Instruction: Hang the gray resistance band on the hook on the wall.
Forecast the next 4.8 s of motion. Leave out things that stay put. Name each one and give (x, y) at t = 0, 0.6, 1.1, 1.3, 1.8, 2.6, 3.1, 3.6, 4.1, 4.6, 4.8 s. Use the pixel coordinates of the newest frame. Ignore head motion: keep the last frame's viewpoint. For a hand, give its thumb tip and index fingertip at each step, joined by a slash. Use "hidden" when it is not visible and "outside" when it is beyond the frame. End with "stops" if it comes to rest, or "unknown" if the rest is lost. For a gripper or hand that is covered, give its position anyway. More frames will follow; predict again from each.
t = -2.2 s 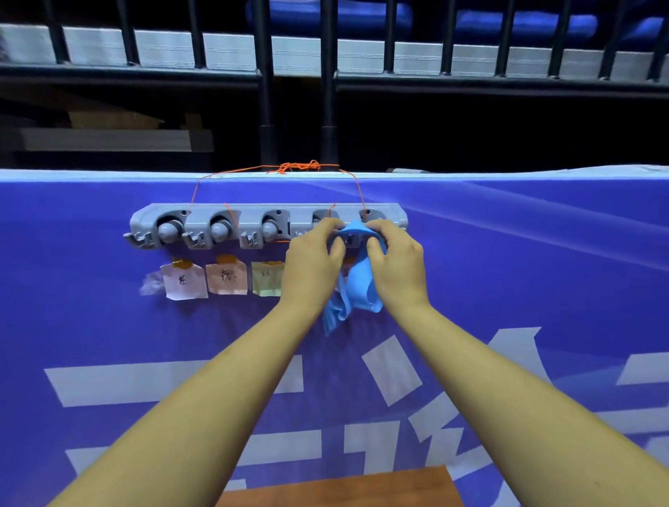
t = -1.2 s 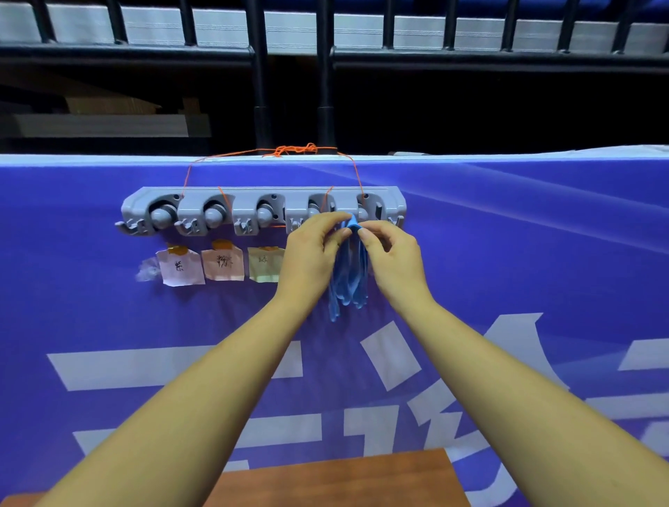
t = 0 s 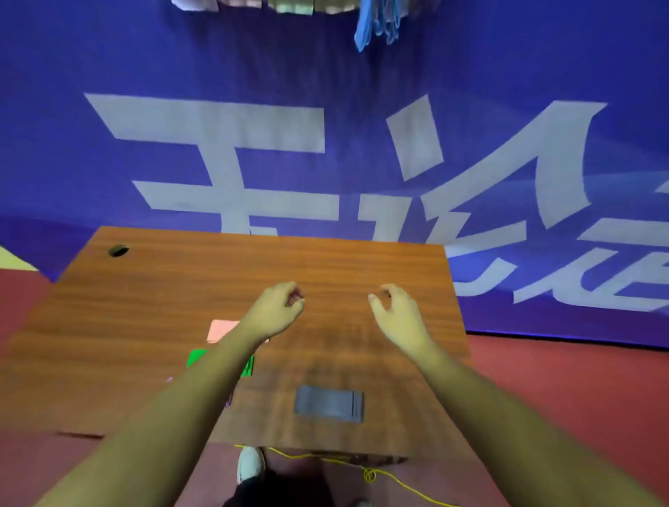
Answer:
gray resistance bands: (329, 404) (313, 394) (313, 398) (312, 396) (322, 353) (299, 146) outside outside outside outside outside
left hand: (302, 303)/(302, 304) (289, 395)/(296, 391) (293, 401)/(302, 390) (297, 403)/(303, 392) (309, 356)/(313, 345) (290, 139)/(288, 119) outside outside outside outside outside
right hand: (372, 299)/(380, 293) (313, 397)/(317, 383) (311, 398)/(312, 385) (307, 395)/(312, 390) (319, 342)/(321, 342) (317, 130)/(321, 135) outside outside outside outside outside

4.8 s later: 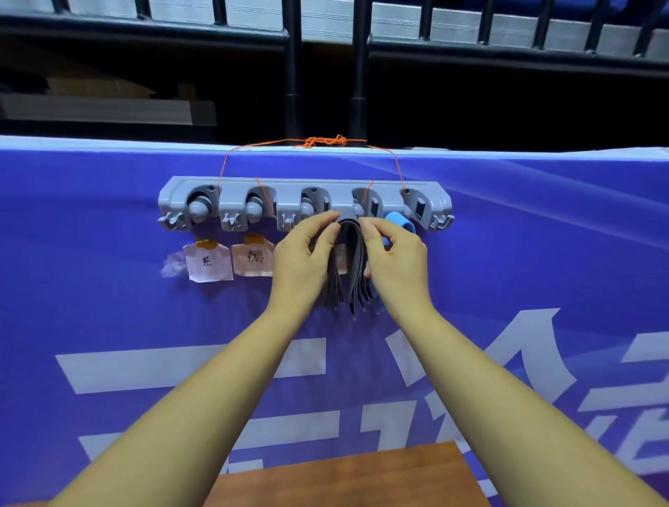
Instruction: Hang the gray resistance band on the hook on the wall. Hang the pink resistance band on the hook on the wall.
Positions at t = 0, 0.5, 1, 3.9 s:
pink resistance bands: outside outside outside (239, 489)
left hand: (333, 225)/(336, 212) (331, 240)/(328, 233) (244, 454)/(243, 449) outside/(231, 469)
right hand: (367, 222)/(358, 219) (373, 248)/(362, 254) (313, 439)/(325, 423) (249, 469)/(248, 478)

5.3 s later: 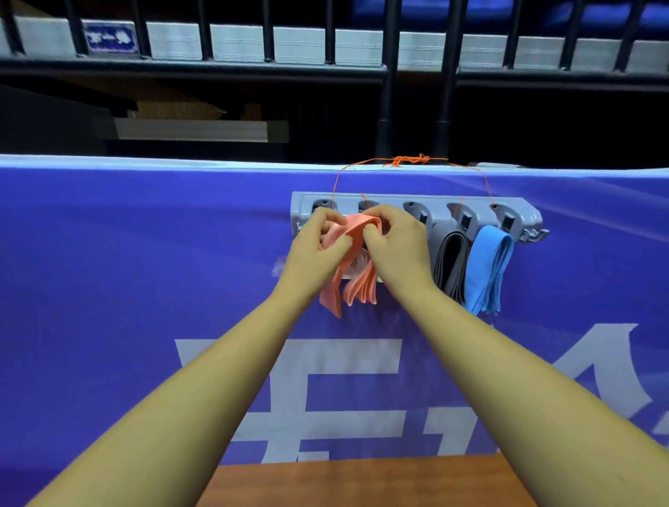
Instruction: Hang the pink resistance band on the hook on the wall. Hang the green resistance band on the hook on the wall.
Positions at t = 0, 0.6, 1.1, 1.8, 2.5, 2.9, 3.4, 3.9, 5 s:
pink resistance bands: (350, 256) (351, 230) (353, 267) (350, 270) (352, 236) stops
left hand: (351, 238)/(348, 226) (336, 230)/(339, 222) (346, 244)/(352, 227) (342, 235)/(352, 227) (257, 420)/(256, 409) outside outside outside outside
right hand: (370, 224)/(359, 220) (370, 225)/(357, 218) (360, 246)/(354, 232) (358, 243)/(349, 227) (341, 401)/(354, 377) outside outside outside outside

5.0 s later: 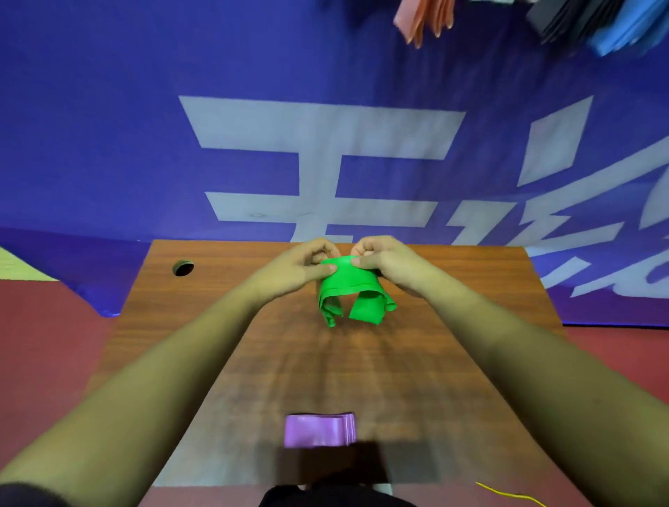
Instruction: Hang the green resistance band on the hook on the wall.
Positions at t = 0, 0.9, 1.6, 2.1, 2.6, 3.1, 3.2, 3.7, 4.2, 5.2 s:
green resistance bands: (350, 284) (435, 173) (527, 67) outside outside outside outside outside outside outside
left hand: (337, 272)/(338, 264) (461, 142)/(444, 120) (527, 72)/(544, 20) outside outside outside outside outside outside outside
right hand: (350, 266)/(353, 264) (439, 173)/(452, 134) (573, 64)/(563, 41) outside outside outside outside outside outside outside

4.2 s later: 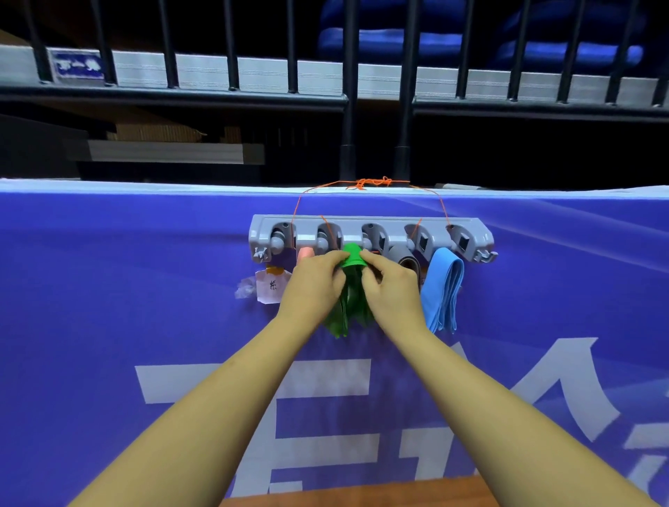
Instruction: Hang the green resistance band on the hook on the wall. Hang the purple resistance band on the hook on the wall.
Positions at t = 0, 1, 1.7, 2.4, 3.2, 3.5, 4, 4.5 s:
green resistance bands: (352, 287) (356, 292) (365, 293) stops
left hand: (339, 267)/(347, 249) (346, 253)/(360, 250) (304, 367)/(310, 357) outside outside outside outside outside
right hand: (368, 267)/(363, 249) (374, 250)/(350, 256) (375, 380)/(380, 351) outside outside outside outside outside

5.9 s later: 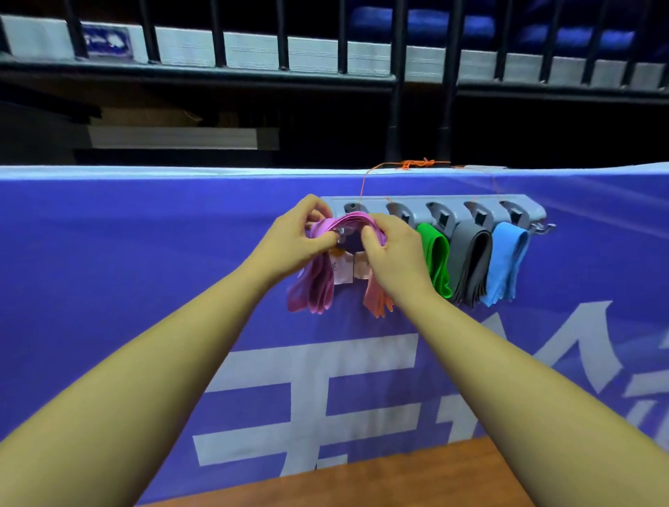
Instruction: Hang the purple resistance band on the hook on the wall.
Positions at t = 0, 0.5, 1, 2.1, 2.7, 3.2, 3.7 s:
purple resistance bands: (332, 246) (330, 256) (331, 254) (343, 265) (344, 258) (344, 271) (343, 274)
left hand: (338, 237)/(332, 223) (328, 253)/(328, 238) (337, 252)/(333, 235) (338, 267)/(335, 237) (332, 287)/(330, 275) (350, 294)/(335, 275) (324, 323)/(320, 308)
right hand: (368, 228)/(357, 225) (360, 249)/(356, 247) (368, 250)/(357, 243) (348, 269)/(350, 250) (370, 285)/(368, 275) (363, 293)/(359, 280) (369, 303)/(363, 294)

